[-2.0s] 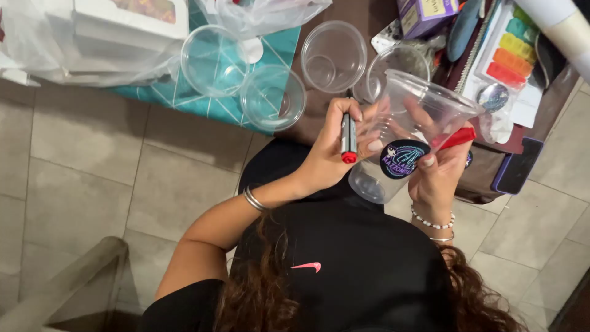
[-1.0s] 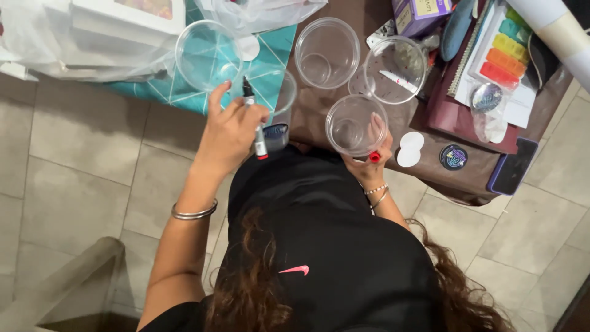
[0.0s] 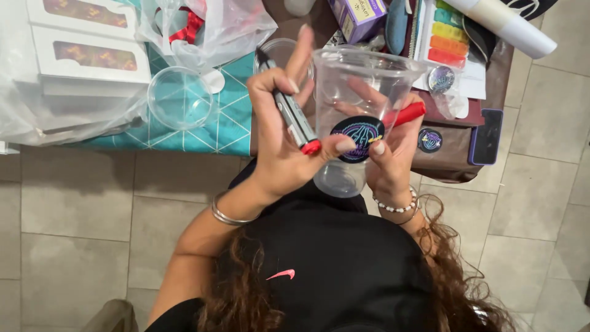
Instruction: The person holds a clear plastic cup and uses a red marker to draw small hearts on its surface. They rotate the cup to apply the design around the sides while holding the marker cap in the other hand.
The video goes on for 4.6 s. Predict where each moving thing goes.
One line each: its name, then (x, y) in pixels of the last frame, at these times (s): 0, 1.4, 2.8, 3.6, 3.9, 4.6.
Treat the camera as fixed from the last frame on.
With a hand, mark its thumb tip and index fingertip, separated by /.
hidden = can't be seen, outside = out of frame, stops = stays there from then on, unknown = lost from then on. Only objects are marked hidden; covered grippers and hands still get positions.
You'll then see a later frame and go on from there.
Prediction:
clear plastic cup with logo sticker: (358, 120) (350, 85) (373, 88) (401, 114) (400, 112) (382, 118)
red marker with gray barrel: (289, 106) (298, 98) (300, 94) (351, 117) (357, 110) (337, 88)
red marker cap: (406, 114) (394, 87) (438, 85) (463, 99) (438, 118) (445, 111)
left hand: (347, 141)/(296, 95) (343, 113)/(303, 92) (346, 109)/(306, 87) (390, 156)/(359, 119) (380, 148)/(368, 113) (371, 109)/(348, 80)
right hand: (371, 142)/(392, 115) (362, 111)/(384, 66) (419, 108)/(430, 67) (397, 133)/(448, 101) (385, 149)/(416, 110) (381, 155)/(433, 105)

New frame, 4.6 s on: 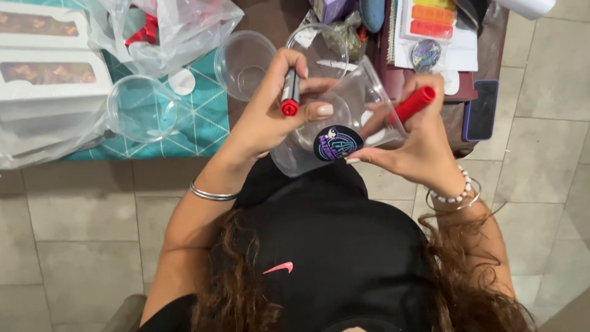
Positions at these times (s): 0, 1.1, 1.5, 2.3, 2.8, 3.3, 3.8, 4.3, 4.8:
clear plastic cup with logo sticker: (339, 122) (369, 161) (369, 164) (361, 162) (362, 160) (362, 158) (364, 157) (365, 157) (368, 155)
red marker with gray barrel: (291, 89) (283, 133) (287, 142) (282, 136) (283, 127) (286, 130) (287, 127) (291, 130) (288, 123)
red marker cap: (412, 105) (481, 153) (481, 165) (470, 163) (472, 158) (472, 155) (474, 154) (475, 152) (480, 152)
left hand: (330, 110)/(304, 79) (333, 154)/(340, 117) (339, 156)/(341, 135) (331, 152)/(335, 136) (333, 141)/(338, 124) (336, 145)/(342, 128) (337, 143)/(343, 129) (342, 146)/(348, 124) (341, 136)/(344, 123)
right hand: (349, 157)/(398, 99) (394, 199)/(452, 146) (390, 207)/(454, 162) (385, 204)/(441, 158) (388, 200)/(442, 157) (387, 198)/(441, 146) (392, 196)/(445, 148) (393, 197)/(444, 144) (395, 190)/(452, 144)

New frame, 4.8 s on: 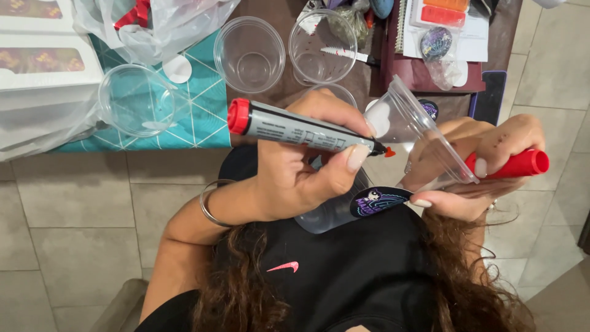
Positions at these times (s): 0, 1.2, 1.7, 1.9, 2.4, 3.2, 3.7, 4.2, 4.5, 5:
clear plastic cup with logo sticker: (385, 161) (392, 157) (396, 160) (398, 161) (400, 160) (395, 163) (392, 157) (397, 133) (401, 163) (380, 157)
red marker with gray barrel: (304, 130) (312, 124) (319, 134) (324, 137) (322, 136) (315, 140) (282, 113) (295, 139) (278, 146) (284, 166)
red marker cap: (510, 165) (520, 156) (524, 160) (526, 161) (525, 161) (521, 165) (523, 153) (549, 109) (547, 123) (532, 158)
left hand: (363, 148)/(365, 131) (369, 141)/(374, 122) (377, 153)/(381, 131) (384, 155)/(388, 132) (382, 155)/(384, 139) (376, 160)/(378, 140) (339, 125)/(339, 104) (355, 148)/(352, 117) (334, 153)/(329, 118) (346, 174)/(342, 144)
right hand: (411, 198)/(482, 157) (422, 192)/(493, 142) (423, 195)/(495, 148) (423, 195)/(507, 143) (426, 201)/(495, 156) (422, 199)/(491, 159) (423, 184)/(506, 133) (432, 126)/(513, 98) (456, 186)/(503, 152) (495, 156)/(449, 191)

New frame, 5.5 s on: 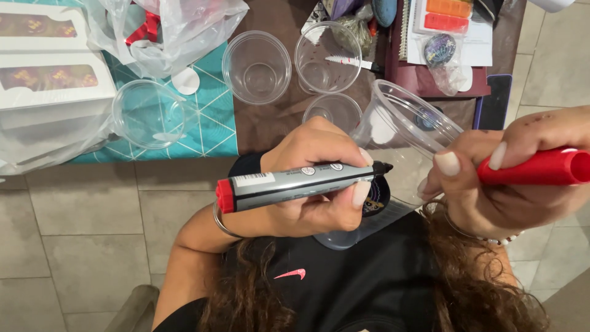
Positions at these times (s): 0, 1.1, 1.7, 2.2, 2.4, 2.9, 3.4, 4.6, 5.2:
clear plastic cup with logo sticker: (391, 164) (392, 165) (392, 164) (390, 166) (389, 158) (409, 119) (410, 132) (432, 164) (438, 166)
red marker with gray barrel: (302, 183) (305, 179) (309, 181) (307, 176) (250, 175) (314, 139) (304, 110) (302, 200) (291, 258)
red marker cap: (537, 169) (537, 173) (534, 171) (530, 170) (544, 163) (565, 137) (584, 109) (578, 174) (574, 188)
left hand: (363, 178)/(360, 163) (367, 181)/(364, 158) (369, 178)/(368, 161) (369, 177)/(368, 157) (303, 175)/(311, 140) (347, 137)/(328, 119) (338, 159)/(324, 109) (347, 192)/(351, 160) (347, 249)/(355, 209)
right hand: (447, 141)/(449, 178) (443, 144)/(482, 147) (442, 141)/(462, 180) (441, 170)/(436, 143) (449, 156)/(444, 172) (488, 111)/(554, 122) (500, 101)/(568, 100) (536, 157)/(573, 161) (544, 171)/(570, 171)

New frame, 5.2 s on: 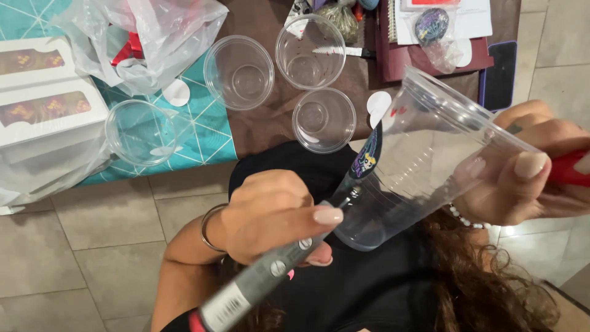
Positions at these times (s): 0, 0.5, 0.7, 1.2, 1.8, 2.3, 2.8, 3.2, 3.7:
clear plastic cup with logo sticker: (424, 157) (422, 154) (420, 153) (423, 155) (422, 153) (423, 153) (426, 152) (424, 154) (439, 151)
red marker with gray barrel: (272, 270) (305, 225) (312, 236) (321, 236) (324, 237) (317, 231) (317, 224) (292, 221) (306, 234)
red marker cap: (569, 170) (564, 169) (562, 167) (564, 172) (562, 167) (559, 168) (559, 167) (559, 157) (565, 161)
left hand: (329, 255)/(334, 213) (371, 208)/(367, 190) (375, 217)/(379, 197) (380, 207)/(381, 191) (383, 204)/(385, 188) (383, 204)/(379, 189) (383, 201)/(381, 186) (364, 214)/(361, 188) (366, 219)/(367, 203)
right hand: (536, 153)/(563, 151) (517, 142)/(552, 158) (516, 141)/(549, 154) (517, 146)/(558, 157) (519, 144)/(553, 156) (525, 142)/(544, 138) (526, 144)/(570, 159) (527, 142)/(563, 141) (563, 181)/(566, 155)

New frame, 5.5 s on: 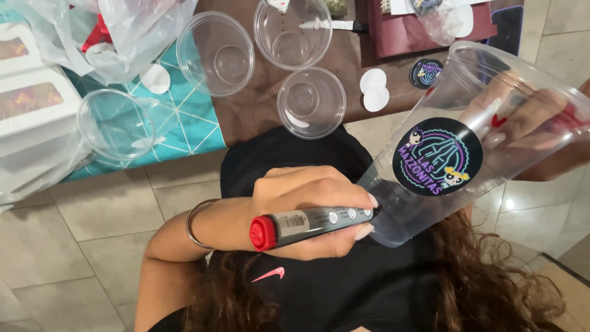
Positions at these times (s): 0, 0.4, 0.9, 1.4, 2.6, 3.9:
red marker with gray barrel: (315, 222) (316, 221) (318, 222) (271, 203) (315, 194) (316, 190)
red marker cap: (564, 118) (561, 119) (560, 118) (565, 106) (512, 71) (512, 70)
left hand: (371, 223)/(369, 203) (368, 221)/(367, 204) (372, 219)/(370, 203) (343, 211)/(337, 187) (372, 210)/(369, 189) (371, 207)/(369, 187)
right hand: (548, 129)/(534, 124) (581, 134)/(516, 129) (567, 130)/(521, 128) (510, 69)/(517, 64) (513, 101)/(517, 61) (508, 96)/(518, 65)

